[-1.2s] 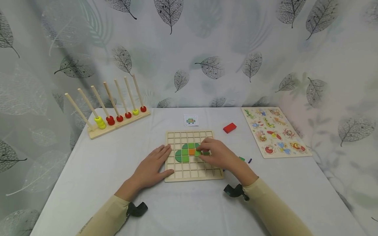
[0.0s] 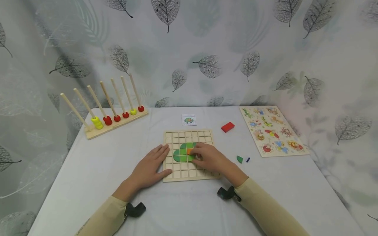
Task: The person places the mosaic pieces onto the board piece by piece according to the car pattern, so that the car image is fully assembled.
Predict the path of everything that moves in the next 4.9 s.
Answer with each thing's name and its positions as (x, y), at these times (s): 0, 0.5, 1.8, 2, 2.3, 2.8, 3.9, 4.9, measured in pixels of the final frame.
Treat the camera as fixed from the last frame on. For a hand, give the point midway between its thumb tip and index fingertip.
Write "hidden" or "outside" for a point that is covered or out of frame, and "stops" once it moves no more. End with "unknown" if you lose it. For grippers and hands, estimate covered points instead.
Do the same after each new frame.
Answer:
light green square tile: (234, 169) (234, 169) (234, 169) (234, 169) (234, 169) (234, 169) (234, 167) (229, 161)
right hand: (192, 160) (191, 160) (219, 150) (223, 152) (228, 154) (232, 160) (234, 169) (231, 163)

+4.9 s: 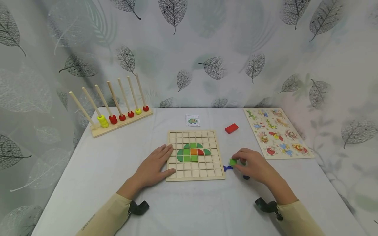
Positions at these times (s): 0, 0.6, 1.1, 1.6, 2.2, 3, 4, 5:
light green square tile: (233, 162) (225, 159) (221, 156) (216, 156) (210, 154) (203, 157) stops
right hand: (234, 164) (226, 161) (222, 159) (217, 158) (211, 157) (204, 159) (203, 160) (206, 157)

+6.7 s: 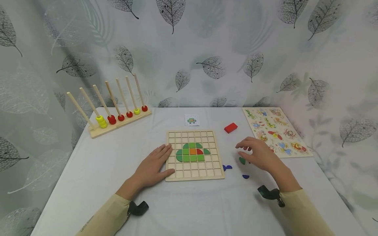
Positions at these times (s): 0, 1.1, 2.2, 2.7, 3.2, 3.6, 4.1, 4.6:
dark green quarter-circle tile: (242, 161) (242, 159) (238, 158) (236, 158) (235, 158) (234, 158) (233, 157) (230, 154)
right hand: (239, 152) (243, 163) (238, 161) (236, 160) (233, 161) (234, 160) (233, 159) (231, 157)

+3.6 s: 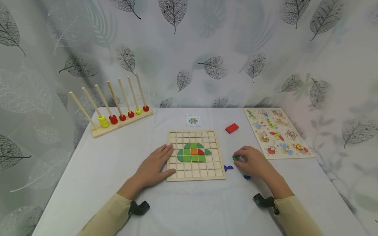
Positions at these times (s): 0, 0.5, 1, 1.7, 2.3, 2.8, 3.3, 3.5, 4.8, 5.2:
dark green quarter-circle tile: (236, 158) (234, 157) (231, 154) (224, 153) (215, 154) (211, 156) (210, 158) stops
right hand: (235, 161) (234, 160) (232, 157) (224, 156) (215, 156) (211, 159) (210, 160) (211, 160) (218, 156) (226, 156)

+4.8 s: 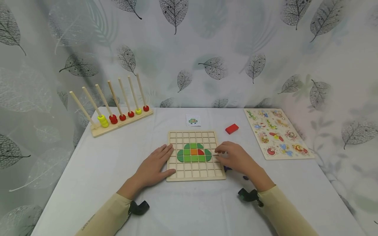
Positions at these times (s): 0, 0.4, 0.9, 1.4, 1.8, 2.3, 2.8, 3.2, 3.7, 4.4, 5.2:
blue semicircle tile: (229, 168) (229, 168) (229, 168) (230, 167) (229, 167) (229, 166) (228, 162) (223, 159) (214, 158) (203, 162) (201, 164)
right hand: (218, 157) (225, 156) (230, 162) (232, 169) (231, 170) (231, 169) (231, 164) (225, 162) (216, 161) (205, 165) (203, 167)

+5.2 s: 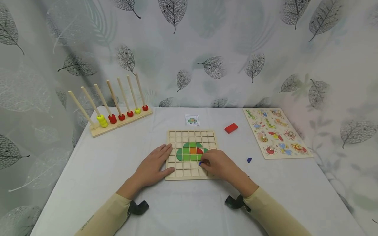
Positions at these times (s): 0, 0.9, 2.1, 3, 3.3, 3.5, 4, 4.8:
right hand: (202, 166) (204, 164) (227, 158) (226, 165) (227, 165) (229, 167) stops

